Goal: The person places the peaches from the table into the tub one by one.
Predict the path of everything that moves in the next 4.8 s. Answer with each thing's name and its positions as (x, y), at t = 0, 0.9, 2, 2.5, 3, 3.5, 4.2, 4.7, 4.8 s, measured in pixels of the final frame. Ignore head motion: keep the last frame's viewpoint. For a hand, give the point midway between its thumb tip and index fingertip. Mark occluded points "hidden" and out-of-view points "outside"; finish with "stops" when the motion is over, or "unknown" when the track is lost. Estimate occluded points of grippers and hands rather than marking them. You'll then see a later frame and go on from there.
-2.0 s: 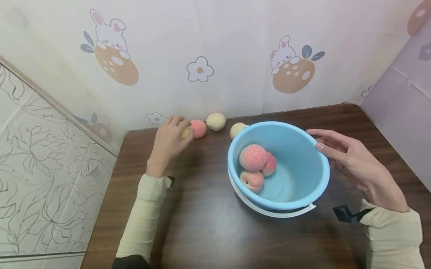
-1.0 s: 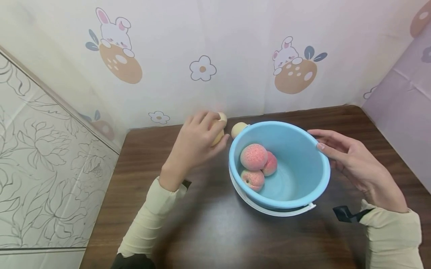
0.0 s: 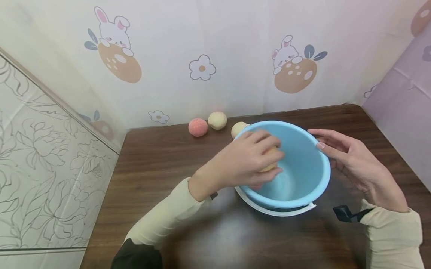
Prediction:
yellow peach with a red blush: (267, 159) hidden (280, 191) stops
left hand: (287, 163) (312, 194) (298, 197) (301, 190) (294, 166) (278, 141) (254, 128) (243, 127) (240, 126)

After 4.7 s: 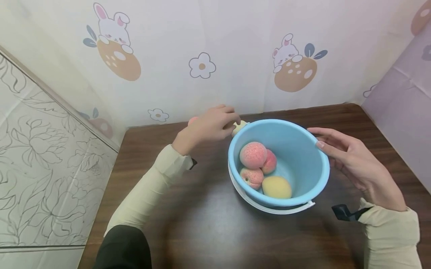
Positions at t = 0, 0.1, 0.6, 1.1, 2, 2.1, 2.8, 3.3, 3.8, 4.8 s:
pink peach: (195, 123) (195, 123) (195, 123) (195, 123) (195, 123) (200, 124) (200, 124) (198, 126) (203, 123) (233, 121)
left hand: (243, 125) (240, 125) (224, 121) (215, 117) (213, 123) (213, 123) (212, 124) (210, 125) (216, 122) (251, 121)

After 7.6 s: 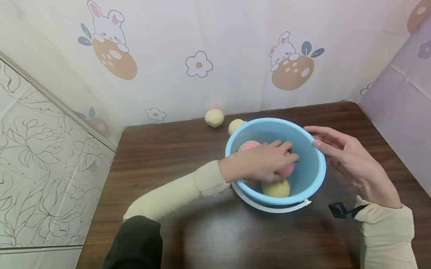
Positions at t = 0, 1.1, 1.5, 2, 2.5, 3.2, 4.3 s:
left hand: (299, 171) (299, 165) (288, 144) (269, 123) (250, 113) (230, 111) (232, 118)

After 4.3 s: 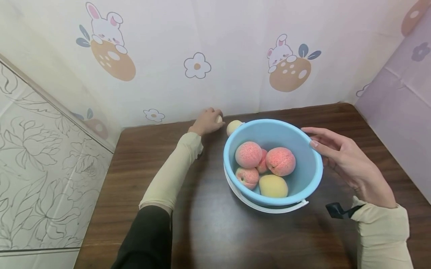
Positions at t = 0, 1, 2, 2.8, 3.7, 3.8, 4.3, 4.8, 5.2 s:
cream peach with pink speckles: (215, 119) (212, 121) (226, 117) (255, 141) (268, 175) (268, 175) (267, 178) (265, 180) (259, 181)
left hand: (230, 119) (227, 121) (244, 118) (276, 146) (285, 184) (284, 186) (284, 190) (285, 188) (284, 179)

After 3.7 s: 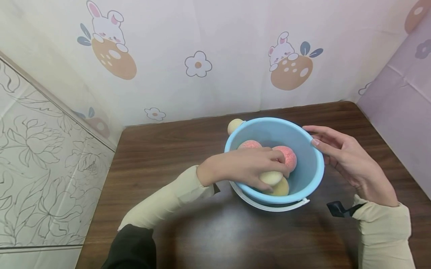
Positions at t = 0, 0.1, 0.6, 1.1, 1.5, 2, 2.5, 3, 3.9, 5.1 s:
cream peach with pink speckles: (269, 173) (269, 174) (268, 177) (266, 179) (260, 180) stops
left hand: (286, 183) (286, 185) (285, 189) (286, 187) (285, 178) (279, 143) (268, 124) (262, 111) (257, 121) (252, 128)

